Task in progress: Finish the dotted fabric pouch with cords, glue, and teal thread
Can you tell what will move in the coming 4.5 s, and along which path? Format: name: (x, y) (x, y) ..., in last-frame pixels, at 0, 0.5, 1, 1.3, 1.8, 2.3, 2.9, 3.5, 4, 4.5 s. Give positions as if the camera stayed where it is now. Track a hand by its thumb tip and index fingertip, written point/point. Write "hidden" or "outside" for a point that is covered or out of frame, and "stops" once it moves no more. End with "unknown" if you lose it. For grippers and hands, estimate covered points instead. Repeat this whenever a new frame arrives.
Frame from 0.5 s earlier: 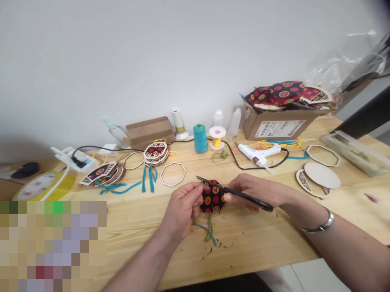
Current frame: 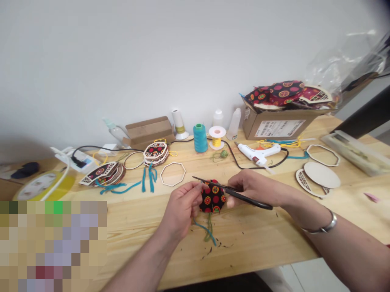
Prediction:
black scissors: (233, 192) (261, 181) (267, 179) (247, 174) (243, 190) (240, 191) (238, 191) (236, 187) (279, 201) (289, 206)
left hand: (205, 184)/(207, 189) (200, 180)/(203, 186) (199, 180)/(201, 185) (200, 180)/(201, 184) (198, 179)/(200, 183) (204, 183)/(207, 188) (208, 185)/(210, 191) (202, 180)/(203, 186) stops
right hand: (225, 204)/(241, 201) (260, 193)/(272, 188) (268, 179)/(276, 181) (246, 185)/(258, 185) (237, 202)/(251, 196) (233, 201)/(249, 205) (230, 202)/(245, 204) (230, 202)/(246, 196) (282, 204)/(287, 205) (277, 183)/(280, 187)

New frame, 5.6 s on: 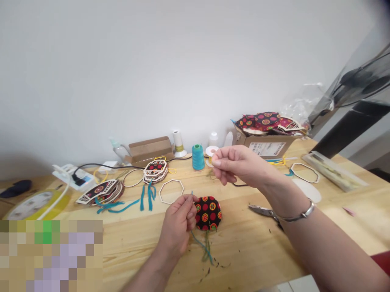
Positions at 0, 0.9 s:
short teal cord: (197, 240) (198, 227)
right hand: (211, 162)/(217, 168) (206, 187)/(205, 195)

